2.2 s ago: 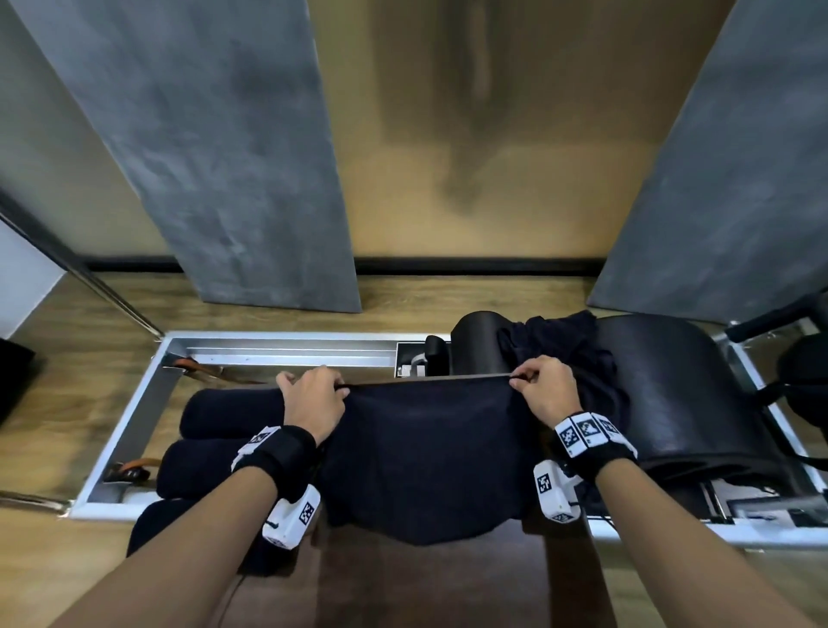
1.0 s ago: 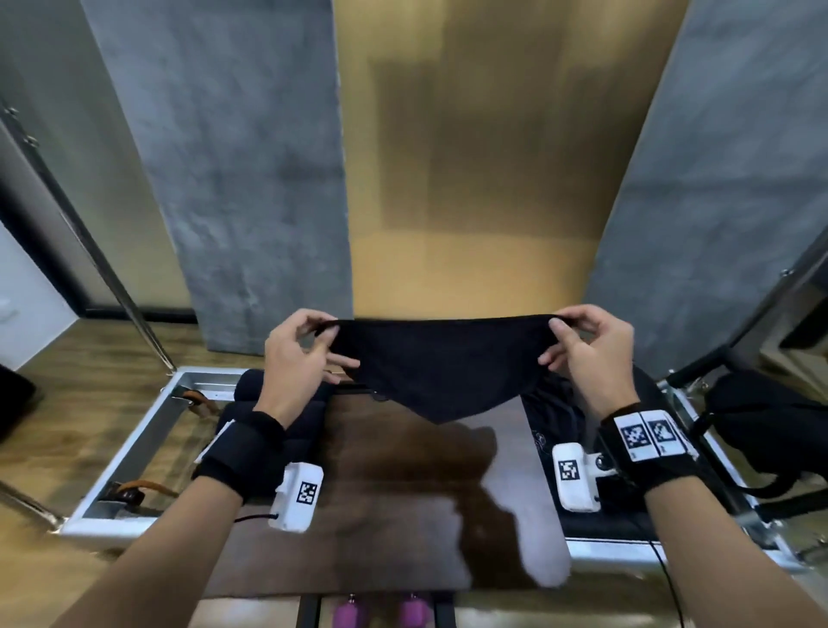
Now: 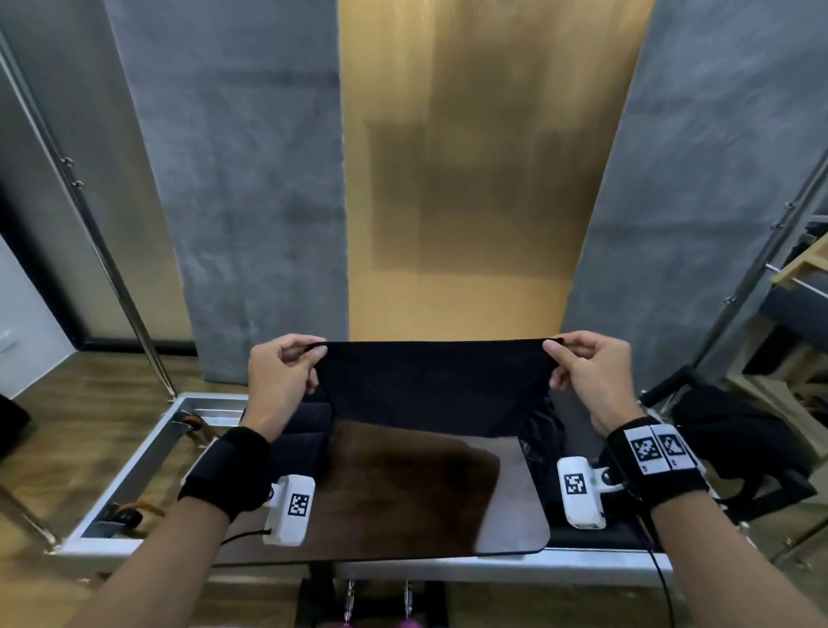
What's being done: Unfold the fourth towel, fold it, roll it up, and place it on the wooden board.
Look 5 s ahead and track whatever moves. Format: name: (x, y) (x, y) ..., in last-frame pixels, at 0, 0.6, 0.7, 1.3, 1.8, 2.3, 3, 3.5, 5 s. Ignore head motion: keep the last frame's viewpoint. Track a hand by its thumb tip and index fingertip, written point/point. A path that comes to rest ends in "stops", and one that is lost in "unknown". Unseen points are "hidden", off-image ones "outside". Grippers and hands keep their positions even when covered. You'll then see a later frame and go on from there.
dark navy towel: (435, 385) (430, 421) (433, 385) (423, 459) (428, 444) (428, 442) (424, 465) (418, 467) (418, 461)
left hand: (319, 348)/(323, 346) (321, 333)/(326, 338) (324, 329)/(331, 332) (334, 482)/(336, 486) (341, 415)/(345, 415) (368, 406)/(362, 400) (408, 458)/(408, 455) (399, 566)/(403, 518) (386, 504)/(378, 499)
right hand: (547, 344)/(551, 348) (538, 333)/(537, 336) (541, 328)/(540, 330) (525, 491)/(527, 500) (508, 415)/(509, 421) (489, 405)/(490, 399) (464, 508)/(452, 509) (441, 573)/(433, 528) (452, 514)/(440, 519)

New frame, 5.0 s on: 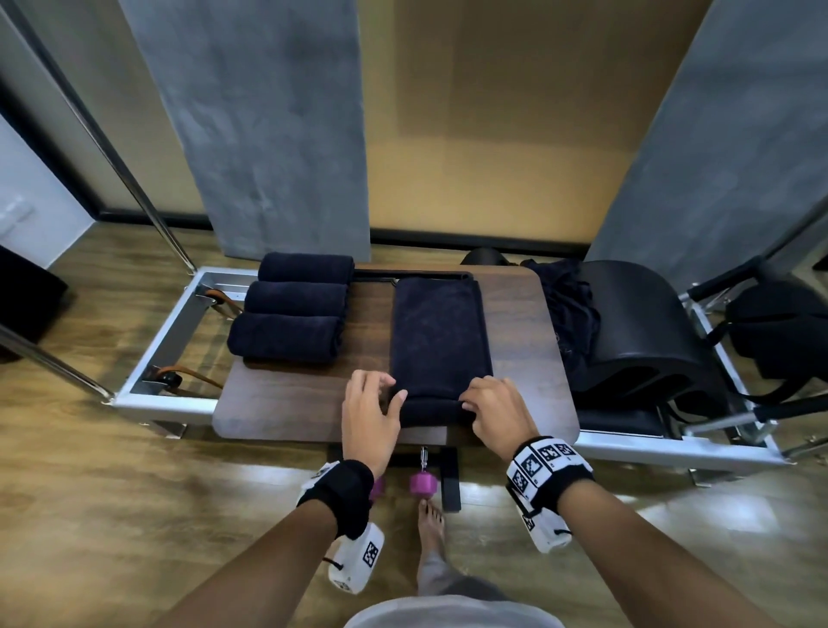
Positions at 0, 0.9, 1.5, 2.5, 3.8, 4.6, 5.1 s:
dark navy towel: (440, 350) (441, 342) (438, 341) (444, 344) (444, 333) (398, 287) (327, 292)
left hand: (404, 392)/(394, 387) (426, 377)/(431, 376) (417, 367)/(426, 362) (416, 324)/(418, 329) (425, 276)/(413, 293) (364, 223)/(360, 226) (263, 236)/(262, 249)
right hand: (474, 405)/(460, 408) (458, 390)/(452, 378) (444, 371)/(454, 358) (445, 361)/(450, 339) (478, 284)/(495, 307) (426, 239)/(431, 245) (325, 253)/(342, 262)

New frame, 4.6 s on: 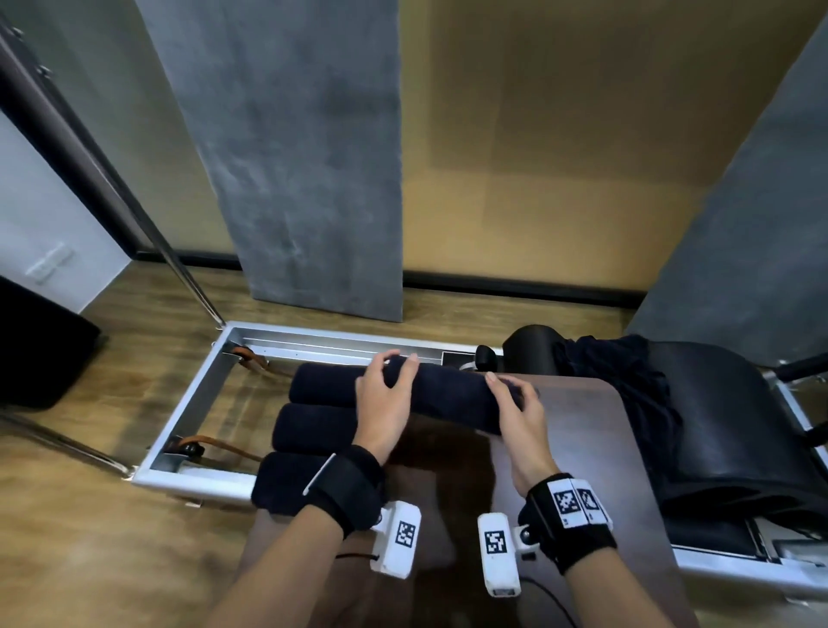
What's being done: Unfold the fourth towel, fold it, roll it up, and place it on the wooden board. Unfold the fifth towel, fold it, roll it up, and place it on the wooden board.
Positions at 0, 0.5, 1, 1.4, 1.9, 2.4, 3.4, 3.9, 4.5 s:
dark navy towel: (446, 395) (357, 393) (360, 394) (359, 394) (336, 379) stops
dark navy towel with REFORM logo: (637, 395) (637, 395) (637, 395) (637, 395) (637, 395) (637, 395) (620, 417) (628, 409) (703, 409)
left hand: (418, 356)/(410, 351) (296, 363)/(294, 371) (285, 380)/(296, 374) (274, 376)/(254, 358) (496, 476)/(490, 453) (794, 599)/(736, 566) (702, 465)/(694, 464) (697, 442)/(661, 409) (818, 345)/(827, 339)
right hand: (494, 379)/(498, 380) (368, 385)/(386, 387) (366, 387)/(378, 385) (375, 390)/(401, 381) (530, 460)/(523, 456) (808, 607)/(787, 602) (684, 472)/(676, 477) (702, 402)/(697, 386) outside

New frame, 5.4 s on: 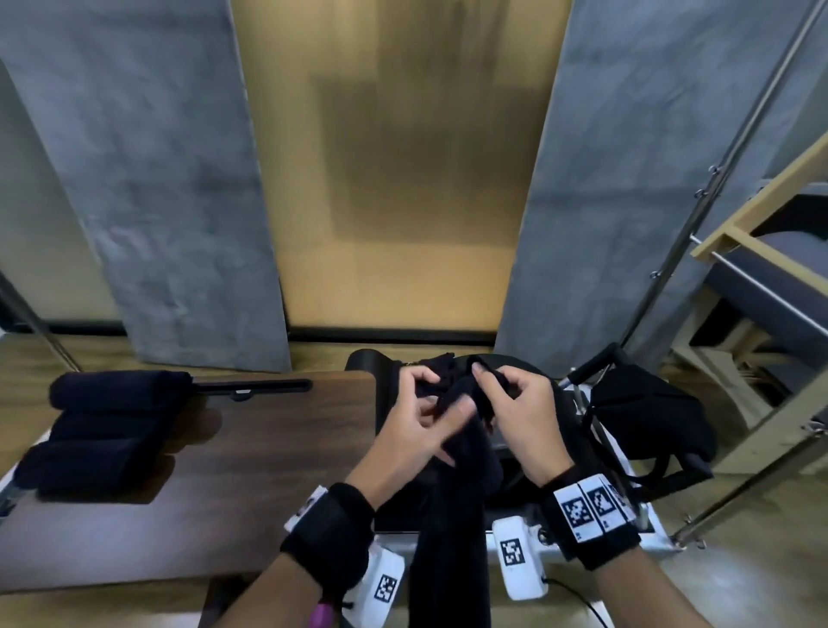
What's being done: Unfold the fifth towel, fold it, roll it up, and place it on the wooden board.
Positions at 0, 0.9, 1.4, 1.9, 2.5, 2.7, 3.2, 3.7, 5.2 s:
dark navy towel with REFORM logo: (455, 479) (233, 578) (202, 611) (196, 584) (218, 559) (239, 512) (284, 460) (287, 476) (268, 482)
left hand: (470, 395)/(442, 382) (106, 549)/(112, 488) (8, 529)/(0, 533) (5, 529)/outside (47, 441)/(54, 457) (103, 397)/(115, 404) (192, 363)/(200, 370) (214, 388)/(212, 374) (213, 397)/(210, 402)
right hand: (478, 366)/(500, 405) (320, 455)/(335, 488) (300, 457)/(321, 493) (314, 472)/(311, 516) (329, 430)/(337, 460) (334, 388)/(341, 420) (355, 356)/(355, 367) (356, 380)/(361, 369) (296, 398)/(295, 401)

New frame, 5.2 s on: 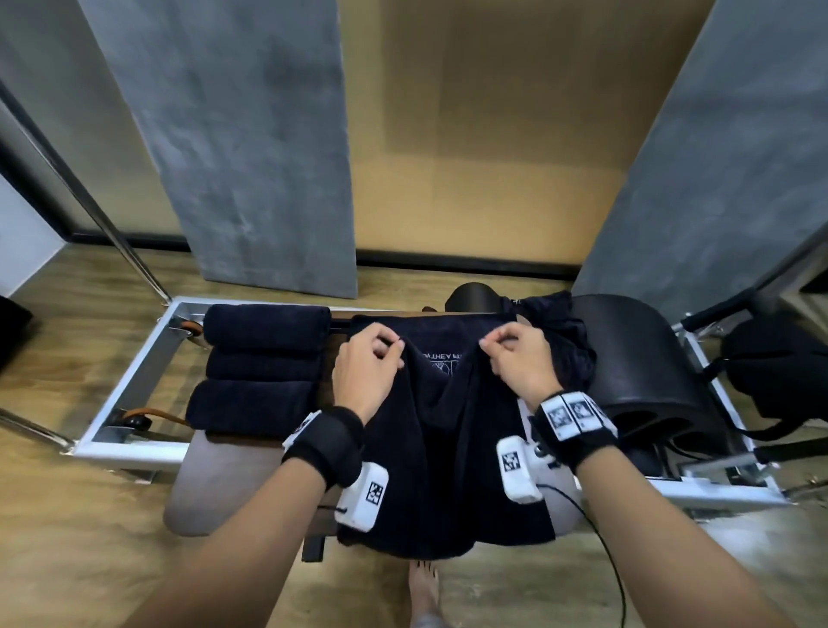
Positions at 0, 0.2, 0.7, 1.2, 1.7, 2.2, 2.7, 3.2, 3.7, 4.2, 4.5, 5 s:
dark navy towel with REFORM logo: (442, 434) (446, 437) (438, 431) (441, 429) (438, 427) (438, 423) (443, 391) (449, 367) (450, 371) (451, 363) (459, 350) (455, 335)
left hand: (398, 345)/(397, 350) (409, 343)/(404, 328) (374, 440)/(370, 442) (386, 468)/(382, 468) (366, 523)/(364, 522) (365, 538)/(366, 508) (355, 366)/(366, 369) (359, 310)/(365, 317) (369, 317)/(369, 326) (370, 303)/(375, 303) (352, 303)/(352, 307) (281, 247)/(288, 259)
right hand: (487, 349)/(491, 354) (486, 333)/(487, 329) (512, 445)/(525, 450) (523, 465)/(521, 457) (502, 534)/(509, 501) (519, 503)/(518, 500) (534, 410)/(532, 394) (520, 309)/(524, 307) (509, 325)/(509, 316) (521, 310)/(524, 306) (574, 294)/(573, 291) (645, 257)/(650, 262)

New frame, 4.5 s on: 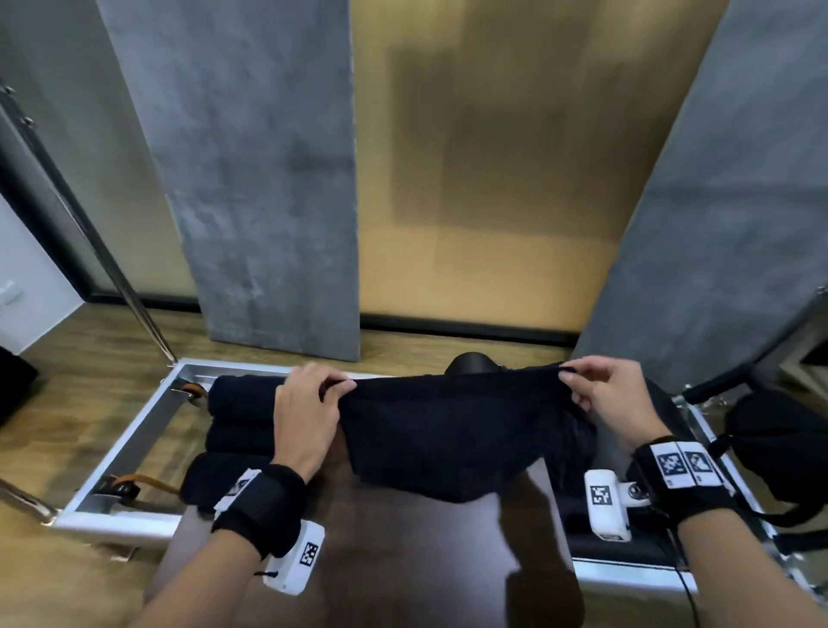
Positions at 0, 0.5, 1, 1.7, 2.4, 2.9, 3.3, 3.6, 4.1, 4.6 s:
dark navy towel with REFORM logo: (453, 430) (445, 422) (429, 464) (429, 542) (420, 493) (427, 516) (429, 510) stops
left hand: (351, 381)/(350, 386) (288, 337)/(294, 351) (277, 358)/(279, 370) (274, 378)/(278, 390) (304, 535)/(307, 561) (367, 497)/(359, 512) (432, 479)/(418, 420) (436, 504)/(423, 424) (436, 505)/(425, 425) (435, 493)/(415, 433)
right hand: (562, 375)/(561, 372) (616, 353)/(623, 357) (618, 381)/(619, 380) (619, 395)/(617, 406) (542, 557)/(534, 567) (533, 503)/(527, 507) (504, 451)/(489, 440) (543, 421)/(537, 424) (525, 409)/(523, 421) (523, 419)/(522, 425)

